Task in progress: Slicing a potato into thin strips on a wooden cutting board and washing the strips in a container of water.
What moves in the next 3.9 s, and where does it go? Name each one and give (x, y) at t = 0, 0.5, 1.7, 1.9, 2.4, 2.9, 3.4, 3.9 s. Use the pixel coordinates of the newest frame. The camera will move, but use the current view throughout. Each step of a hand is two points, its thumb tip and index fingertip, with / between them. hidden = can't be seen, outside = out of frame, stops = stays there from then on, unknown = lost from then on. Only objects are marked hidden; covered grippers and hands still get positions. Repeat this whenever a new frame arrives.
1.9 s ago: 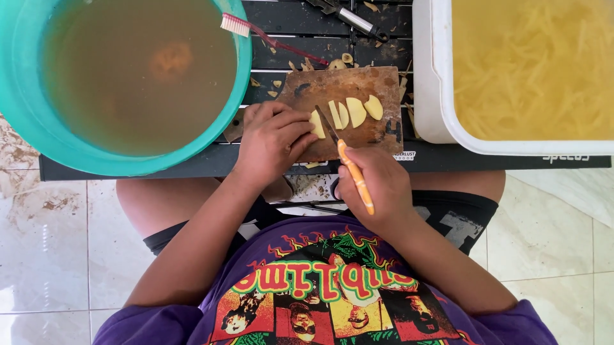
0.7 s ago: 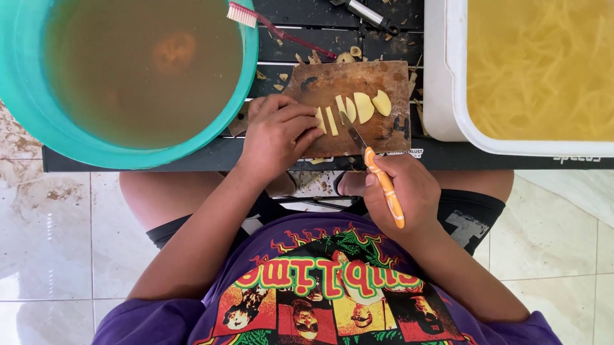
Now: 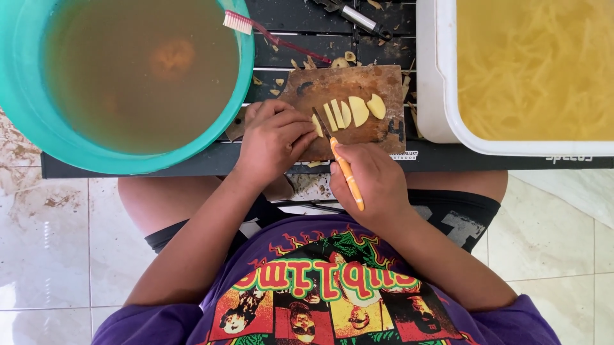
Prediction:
orange-handled knife: (338, 153) (345, 183) (349, 155) (348, 156) (355, 153) (353, 154) (352, 155) (348, 154)
left hand: (314, 129)/(315, 129) (314, 131)/(314, 129) (314, 121)/(331, 104) (313, 123)/(332, 104) (317, 121)/(339, 100) (319, 121)/(339, 101) (325, 120)/(342, 102) (320, 121)/(328, 108)
right hand: (334, 163)/(336, 149) (341, 200)/(340, 189) (342, 171)/(346, 158) (342, 170)/(346, 158) (349, 168)/(355, 156) (347, 169)/(352, 158) (344, 170)/(354, 158) (342, 171)/(349, 159)

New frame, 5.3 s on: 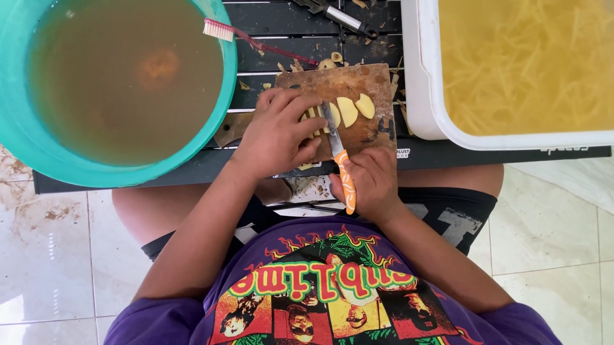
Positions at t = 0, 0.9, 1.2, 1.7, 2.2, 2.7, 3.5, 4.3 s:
left hand: (318, 140)/(320, 124) (314, 139)/(305, 119) (312, 138)/(306, 124) (313, 139)/(313, 115) (316, 137)/(316, 108) (316, 139)/(319, 106) (317, 137)/(318, 107) (308, 138)/(299, 117)
right hand: (330, 176)/(344, 165) (339, 176)/(345, 165) (330, 180)/(337, 169) (335, 181)/(343, 172) (340, 177)/(348, 167) (325, 177)/(330, 170) (324, 175)/(328, 168) (342, 180)/(344, 172)

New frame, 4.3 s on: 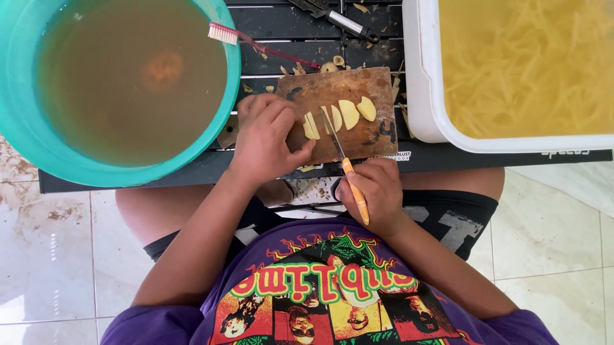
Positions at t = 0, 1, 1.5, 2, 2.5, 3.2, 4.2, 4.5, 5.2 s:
orange-handled knife: (346, 165) (385, 146) (385, 145) (385, 145) (509, 147) (604, 132) (350, 130) (347, 131) (357, 154)
bunch of potato strips: (315, 124) (315, 124) (317, 126) (330, 128) (445, 93) hidden hidden hidden hidden
narrow potato slice: (337, 118) (337, 118) (337, 118) (337, 118) (337, 118) hidden (321, 124) stops
left hand: (310, 140)/(302, 120) (305, 143)/(306, 131) (307, 139)/(306, 130) (319, 150)/(311, 137) (330, 124)/(335, 108) (315, 128)/(318, 125) (319, 132)/(318, 131) stops
right hand: (344, 182)/(346, 174) (396, 154)/(396, 146) (395, 148)/(395, 141) (397, 148)/(397, 138) (540, 166)/(539, 153) (602, 157)/outside (344, 131)/(344, 119) (343, 133)/(340, 122) (357, 155)/(354, 145)

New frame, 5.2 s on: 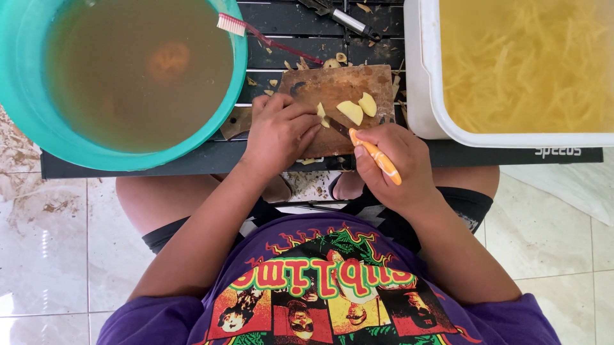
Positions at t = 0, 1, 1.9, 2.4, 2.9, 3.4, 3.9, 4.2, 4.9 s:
orange-handled knife: (359, 142) (373, 133) (352, 133) (354, 143) (374, 154) (386, 135) (387, 135) (391, 139) (390, 141)
narrow potato slice: (322, 115) (323, 116) (323, 118) (322, 117) (326, 117) (326, 114) (330, 116) (334, 117) (337, 122)
left hand: (320, 126)/(320, 123) (319, 124)/(321, 123) (320, 126)/(322, 124) (320, 125)/(319, 125) (319, 124)/(319, 124) (321, 124)/(321, 121) (317, 125)/(321, 125) (322, 125)/(330, 101) (330, 126)/(332, 107)
right hand: (359, 143)/(356, 134) (375, 131)/(374, 122) (352, 134)/(351, 124) (354, 147)/(352, 138) (378, 155)/(377, 144) (400, 135)/(396, 129) (404, 137)/(400, 127) (407, 141)/(403, 132) (406, 141)/(403, 132)

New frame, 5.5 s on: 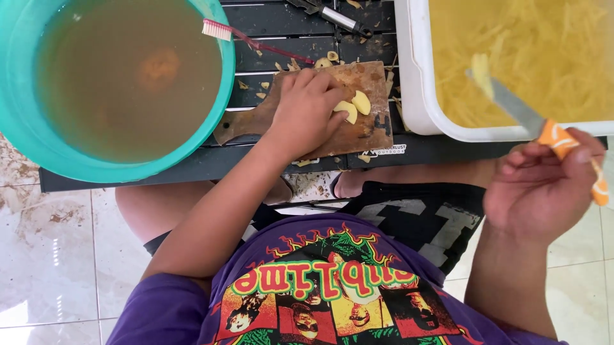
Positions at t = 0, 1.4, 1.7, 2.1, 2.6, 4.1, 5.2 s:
orange-handled knife: (544, 131) (342, 121) (333, 118) (333, 120) (334, 119) (388, 174) (381, 154)
half-moon potato slice: (346, 111) (313, 116) (312, 117) (312, 117) (312, 117) (323, 117) (323, 117)
left hand: (344, 115)/(350, 94) (311, 126)/(307, 122) (309, 125)/(306, 122) (309, 125)/(304, 123) (309, 126)/(305, 123) (424, 106)/(417, 71) (356, 38)/(351, 43)
right hand: (581, 149)/(569, 138) (340, 128)/(342, 111) (332, 122)/(333, 108) (332, 126)/(331, 112) (332, 122)/(332, 111) (387, 191)/(389, 175) (382, 172)/(387, 156)

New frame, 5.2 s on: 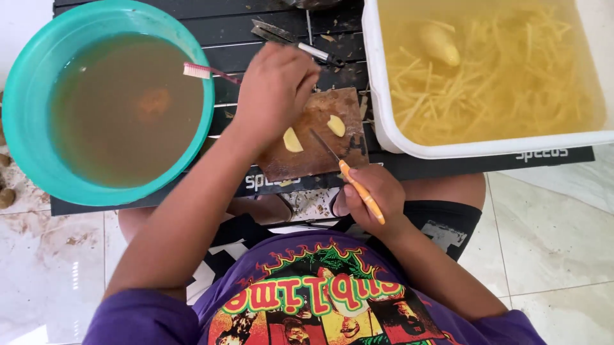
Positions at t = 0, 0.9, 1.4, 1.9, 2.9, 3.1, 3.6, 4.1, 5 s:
orange-handled knife: (346, 172) (305, 155) (314, 177) (327, 173) (303, 152) (301, 152) (303, 160) (316, 182) (327, 168)
left hand: (316, 71)/(313, 75) (289, 150)/(286, 146) stops
right hand: (349, 189)/(352, 174) (300, 159)/(301, 147) (310, 183)/(309, 171) (331, 181)/(329, 166) (304, 158)/(301, 145) (300, 159)/(297, 146) (299, 170)/(299, 157) (317, 191)/(315, 180) (330, 175)/(330, 163)

